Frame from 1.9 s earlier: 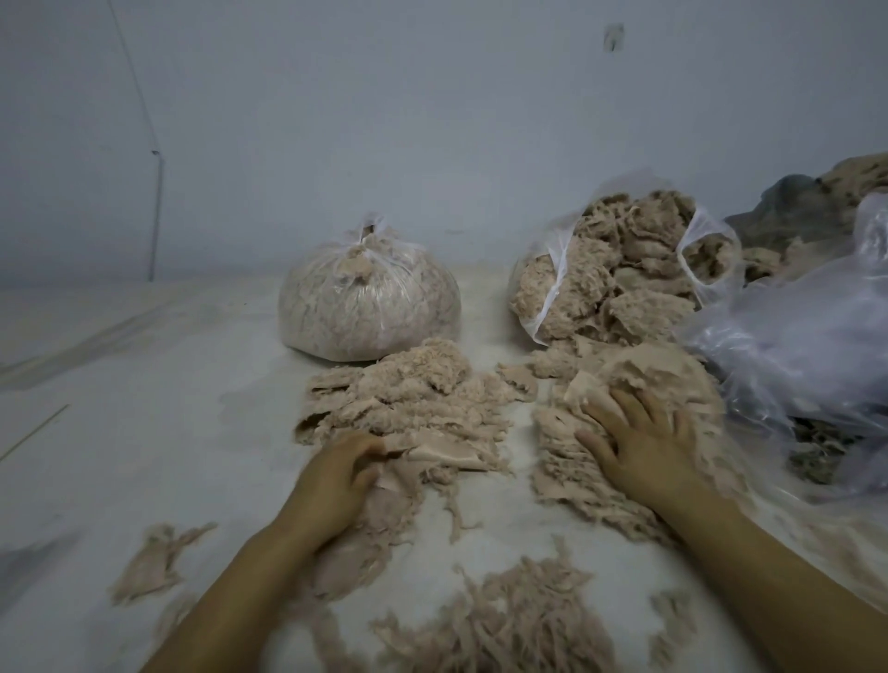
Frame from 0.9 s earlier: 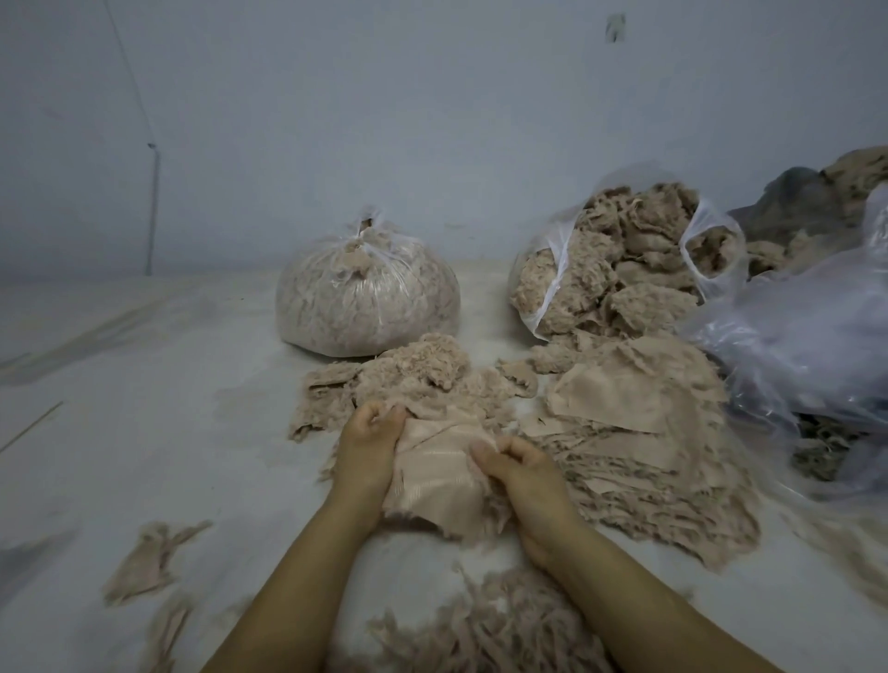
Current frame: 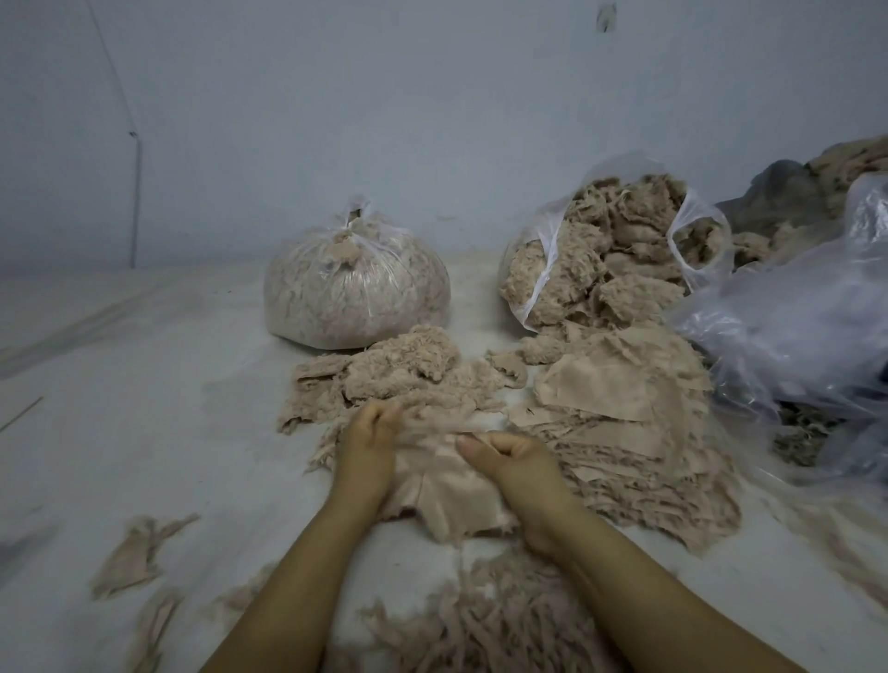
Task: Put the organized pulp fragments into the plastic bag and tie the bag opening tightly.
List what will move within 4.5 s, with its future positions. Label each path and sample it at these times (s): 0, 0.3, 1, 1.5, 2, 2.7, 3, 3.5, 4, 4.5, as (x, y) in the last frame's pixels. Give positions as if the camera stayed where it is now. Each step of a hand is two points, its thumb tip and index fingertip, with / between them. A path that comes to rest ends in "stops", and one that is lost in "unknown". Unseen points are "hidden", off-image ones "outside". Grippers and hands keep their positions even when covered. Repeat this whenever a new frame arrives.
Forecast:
beige pulp sheet fragment: (444, 483) (472, 479) (455, 482) (437, 496) (443, 505) (471, 468) (534, 460) (522, 452) (463, 455) (562, 386)
left hand: (397, 405)/(399, 429) (471, 434)/(470, 431) (451, 414)/(470, 439) (439, 420)/(443, 455) (448, 434)/(443, 473) (436, 433)/(437, 463) (410, 409)/(419, 439) (495, 505)/(503, 508) (457, 428)/(467, 427) (396, 407)/(388, 435)
right hand: (451, 442)/(466, 470) (467, 429)/(462, 451) (485, 421)/(499, 457) (454, 436)/(461, 447) (506, 413)/(493, 447) (505, 402)/(497, 428) (535, 392)/(526, 418) (555, 391)/(544, 410) (470, 415)/(454, 443) (589, 335)/(579, 362)

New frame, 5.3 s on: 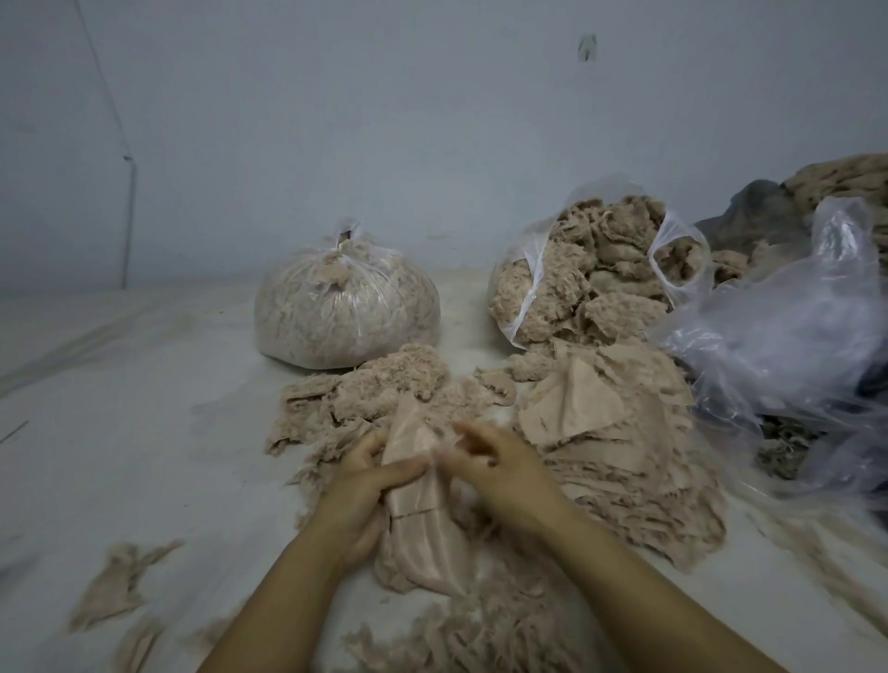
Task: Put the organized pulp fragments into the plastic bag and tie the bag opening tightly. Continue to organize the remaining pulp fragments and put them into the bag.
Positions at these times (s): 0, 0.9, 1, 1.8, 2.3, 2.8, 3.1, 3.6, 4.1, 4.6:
beige pulp sheet fragment: (420, 500) (456, 533) (451, 539) (426, 517) (379, 486) (446, 505) (455, 485) (562, 407) (554, 417) (554, 417)
beige pulp sheet fragment: hidden hidden hidden hidden hidden hidden hidden (393, 497) (415, 498) (415, 502)
left hand: (428, 463)/(422, 436) (456, 470)/(453, 488) (472, 501)/(463, 512) (436, 443)/(435, 457) (334, 425)/(356, 438) (443, 441)/(455, 457) (398, 430)/(409, 456) (406, 443)/(414, 466) (423, 448)/(445, 447) (389, 426)/(398, 442)
right hand: (426, 447)/(438, 423) (467, 437)/(461, 461) (457, 442)/(457, 464) (487, 437)/(481, 470) (415, 540)/(430, 550) (463, 444)/(478, 475) (494, 414)/(507, 451) (592, 359)/(602, 340) (416, 455)/(416, 424) (436, 464)/(450, 480)

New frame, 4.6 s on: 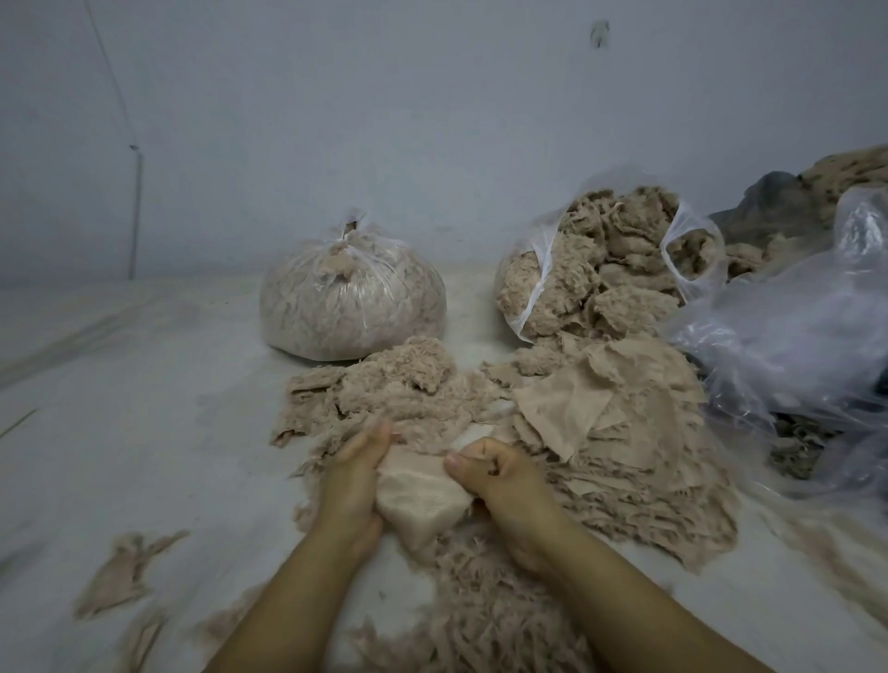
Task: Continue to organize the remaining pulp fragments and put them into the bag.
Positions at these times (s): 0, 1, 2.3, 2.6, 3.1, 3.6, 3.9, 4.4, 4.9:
beige pulp sheet fragment: (420, 497) (425, 494) (376, 462) (401, 477) (458, 439) (576, 377) (554, 401) stops
beige pulp sheet fragment: hidden hidden hidden hidden hidden hidden (425, 448) (421, 457) (396, 475)
left hand: (394, 420)/(403, 436) (395, 419)/(401, 451) (312, 410)/(332, 426) (361, 408)/(380, 431) (395, 416)/(392, 413) (438, 457)/(444, 439) (435, 526)/(444, 530) (402, 463)/(405, 461) (348, 438)/(364, 441)
right hand: (441, 459)/(456, 475) (417, 473)/(435, 496) (416, 531)/(411, 507) (414, 476)/(409, 489) (496, 382)/(490, 404) (534, 403)/(536, 399) (501, 410)/(489, 399) (451, 451)/(438, 451) (428, 432)/(454, 466)

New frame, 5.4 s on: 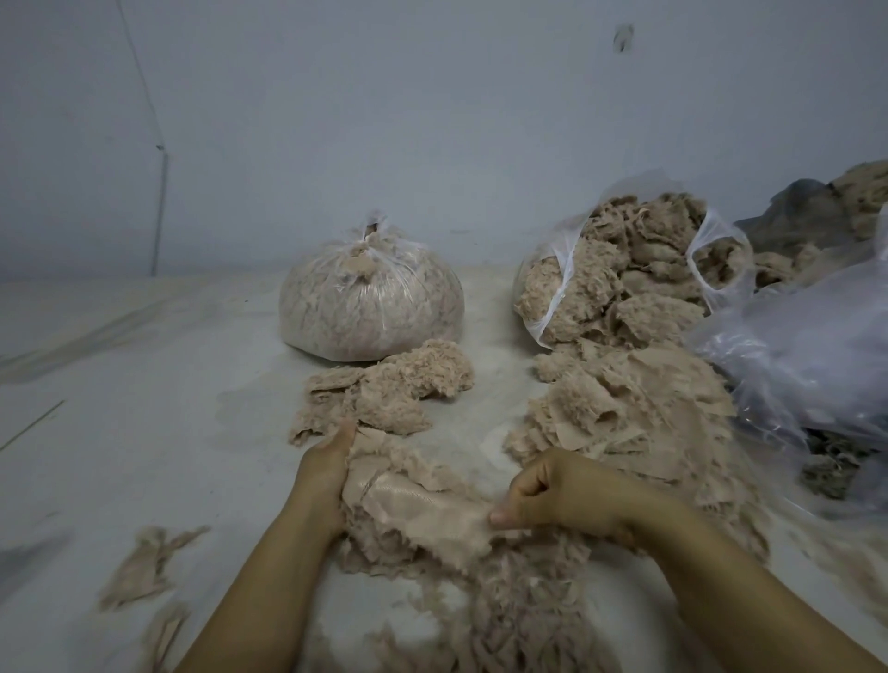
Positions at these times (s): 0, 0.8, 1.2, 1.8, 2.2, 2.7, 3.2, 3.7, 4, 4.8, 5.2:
beige pulp sheet fragment: (423, 511) (466, 516) (441, 491) (401, 481) (410, 461) (462, 485) (465, 486) (472, 515) (457, 510) (464, 475) (468, 517)
left hand: (356, 419)/(374, 436) (477, 456)/(472, 417) (427, 433)/(421, 460) (370, 419)/(386, 434) (389, 397)/(407, 418) (466, 442)/(459, 454) (441, 435)/(453, 463) (454, 452)/(459, 467) (414, 432)/(429, 462) (390, 412)/(425, 441) (460, 455)/(473, 482)
right hand: (480, 517)/(524, 534) (476, 470)/(476, 489) (482, 482)/(499, 506) (478, 545)/(493, 564) (465, 513)/(475, 523) (480, 416)/(480, 451) (496, 428)/(503, 474) (479, 452)/(472, 465) (465, 451)/(462, 475) (478, 443)/(458, 444) (442, 463)/(472, 437)

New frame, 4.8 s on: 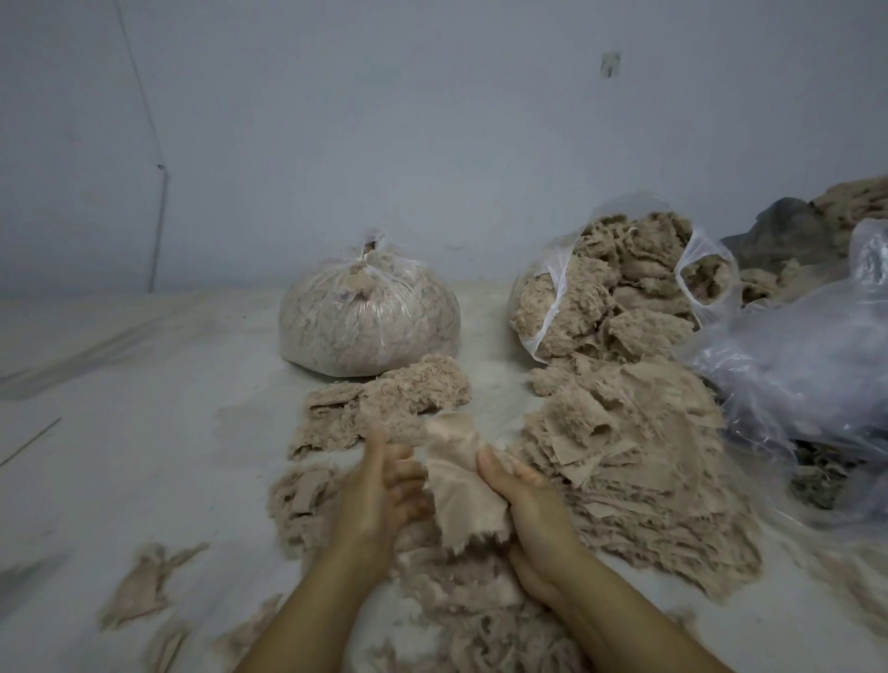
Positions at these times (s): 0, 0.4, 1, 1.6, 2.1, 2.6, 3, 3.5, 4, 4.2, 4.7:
beige pulp sheet fragment: (462, 486) (466, 526) (569, 391) (600, 420) (600, 420) (600, 420) (600, 420) (600, 420) hidden hidden hidden
beige pulp sheet fragment: hidden hidden (398, 515) (418, 489) (466, 495) (490, 498) (463, 512) (472, 470) (561, 435) (586, 421) (581, 424)
beige pulp sheet fragment: hidden hidden hidden hidden hidden hidden hidden hidden (407, 493) (407, 492) (426, 496)
left hand: (389, 425)/(423, 454) (457, 467)/(470, 494) (369, 432)/(370, 456) (409, 451)/(403, 469) (368, 444)/(372, 452) (474, 479)/(460, 448) (460, 467)/(475, 463) (381, 438)/(399, 462) (388, 470)/(384, 481) (382, 454)/(373, 475) (394, 430)/(390, 454)
right hand: (475, 455)/(455, 457) (441, 475)/(469, 449) (586, 347)/(573, 369) (414, 490)/(430, 489) (469, 451)/(495, 468) (481, 442)/(474, 447) (473, 453)/(473, 446) (515, 415)/(512, 438) (558, 404)/(551, 391) (584, 423)/(581, 408) (448, 474)/(470, 485)

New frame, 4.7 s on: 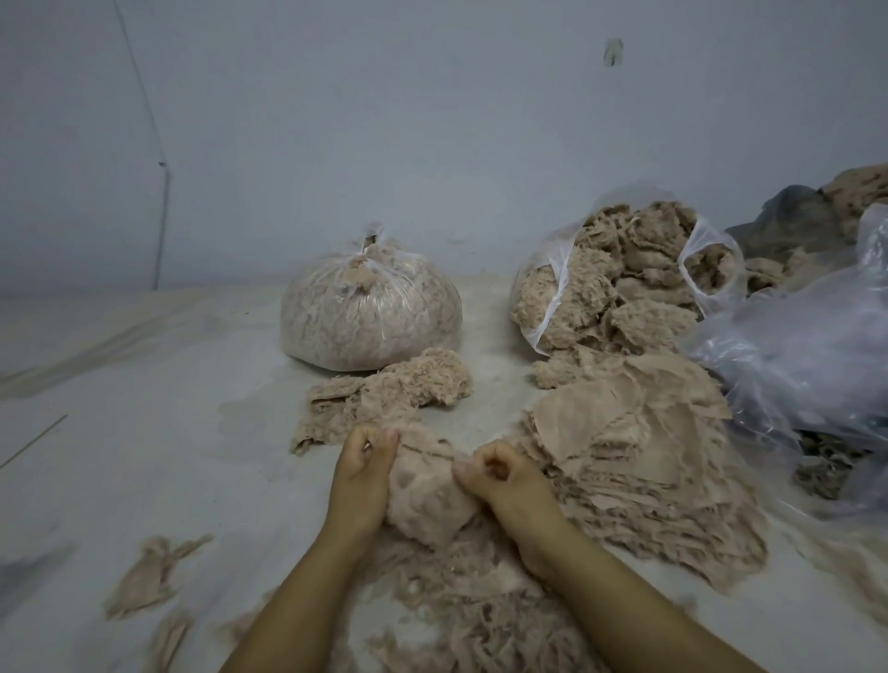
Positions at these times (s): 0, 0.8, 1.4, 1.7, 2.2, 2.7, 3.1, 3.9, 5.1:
beige pulp sheet fragment: (427, 488) (430, 494) (433, 493) (447, 511) (444, 511) (466, 495) (452, 499) (489, 492) (579, 415)
crumpled pulp clump: hidden hidden hidden hidden hidden hidden hidden (396, 525) (454, 481)
left hand: (395, 422)/(391, 447) (398, 434)/(409, 448) (427, 444)/(430, 456) (445, 452)/(452, 434) (375, 427)/(392, 435) (398, 419)/(410, 448) (435, 459)/(446, 463) (405, 428)/(408, 470) (442, 457)/(435, 437)
right hand: (449, 466)/(471, 477) (463, 453)/(474, 485) (441, 456)/(448, 493) (445, 459)/(449, 490) (473, 451)/(486, 479) (500, 436)/(495, 455) (467, 472)/(480, 443) (505, 419)/(508, 457) (463, 442)/(465, 471)

